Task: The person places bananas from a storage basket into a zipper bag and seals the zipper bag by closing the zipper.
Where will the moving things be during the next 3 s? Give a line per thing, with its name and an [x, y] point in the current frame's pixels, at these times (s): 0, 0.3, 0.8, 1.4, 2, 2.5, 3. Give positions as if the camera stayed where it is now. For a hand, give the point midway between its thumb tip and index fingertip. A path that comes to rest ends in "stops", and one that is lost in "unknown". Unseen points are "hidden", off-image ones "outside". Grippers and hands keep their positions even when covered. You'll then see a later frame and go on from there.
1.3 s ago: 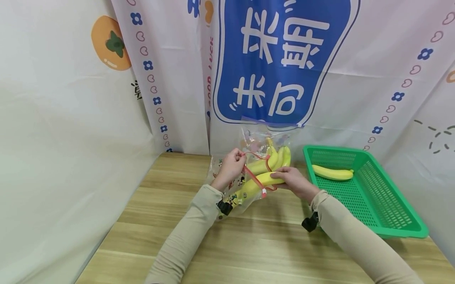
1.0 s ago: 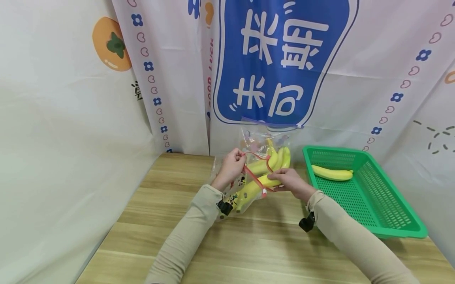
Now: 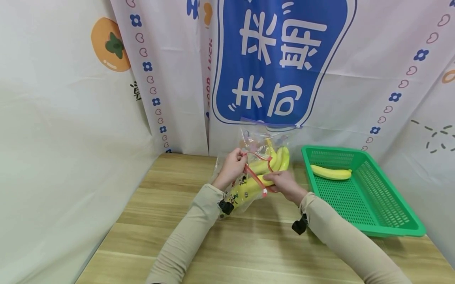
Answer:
yellow banana: [251, 187] [250, 189] [249, 192] [249, 197] [245, 197] stops
right hand: [257, 177] [256, 178] [255, 177] [252, 183] [258, 183] [287, 168] [315, 163]

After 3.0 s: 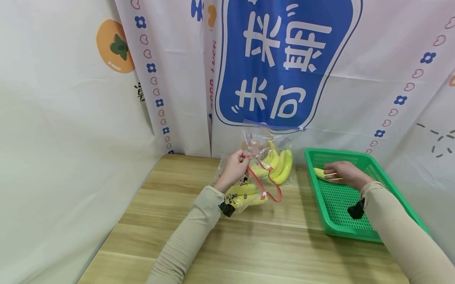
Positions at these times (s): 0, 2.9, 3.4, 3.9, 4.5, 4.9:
yellow banana: [325, 174] [332, 180] [335, 185] [335, 188] [335, 192] [336, 194]
right hand: [318, 166] [335, 172] [333, 178] unknown

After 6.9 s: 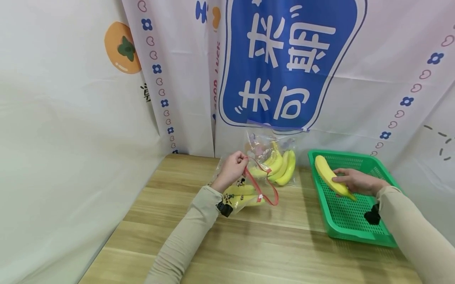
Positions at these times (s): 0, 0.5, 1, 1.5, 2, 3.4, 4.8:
yellow banana: [331, 179] [314, 177] [296, 180] [286, 188] [276, 189] [254, 190] [245, 191]
right hand: [324, 176] [310, 178] [297, 184] [287, 190] [273, 188] [256, 187] [256, 185]

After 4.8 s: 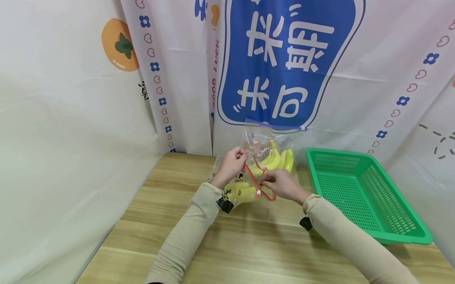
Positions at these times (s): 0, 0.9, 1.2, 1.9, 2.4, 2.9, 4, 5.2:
clear Mickey-print bag with red zipper: [241, 185] [241, 185] [239, 184] [243, 191] [245, 192] [247, 192] [256, 193] [256, 195]
left hand: [242, 156] [242, 155] [238, 154] [234, 156] [237, 158] [235, 154] [227, 159] [220, 158]
right hand: [255, 183] [249, 195] [251, 195] [267, 182] [270, 174] [273, 172] [287, 160] [287, 165]

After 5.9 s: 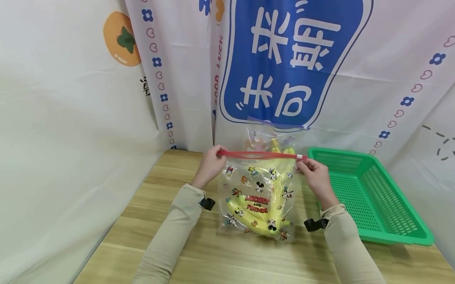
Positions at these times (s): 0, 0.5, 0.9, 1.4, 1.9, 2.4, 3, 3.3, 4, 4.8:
left hand: [221, 155] [241, 154] [257, 158] [271, 159] [284, 158] [290, 160] [289, 161] [284, 161] [275, 162] [266, 161]

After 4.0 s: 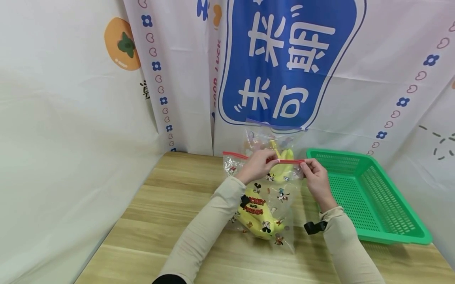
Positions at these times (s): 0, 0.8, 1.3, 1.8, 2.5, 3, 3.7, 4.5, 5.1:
clear Mickey-print bag with red zipper: [261, 200] [261, 201] [260, 199] [260, 200] [259, 200] [259, 200] [259, 200] [247, 195] [237, 184]
left hand: [273, 163] [264, 162] [258, 160] [252, 159] [240, 157] [234, 156] [223, 155] [208, 152] [199, 146]
right hand: [295, 163] [296, 163] [296, 163] [297, 163] [296, 164] [297, 164] [298, 164] [280, 162] [267, 149]

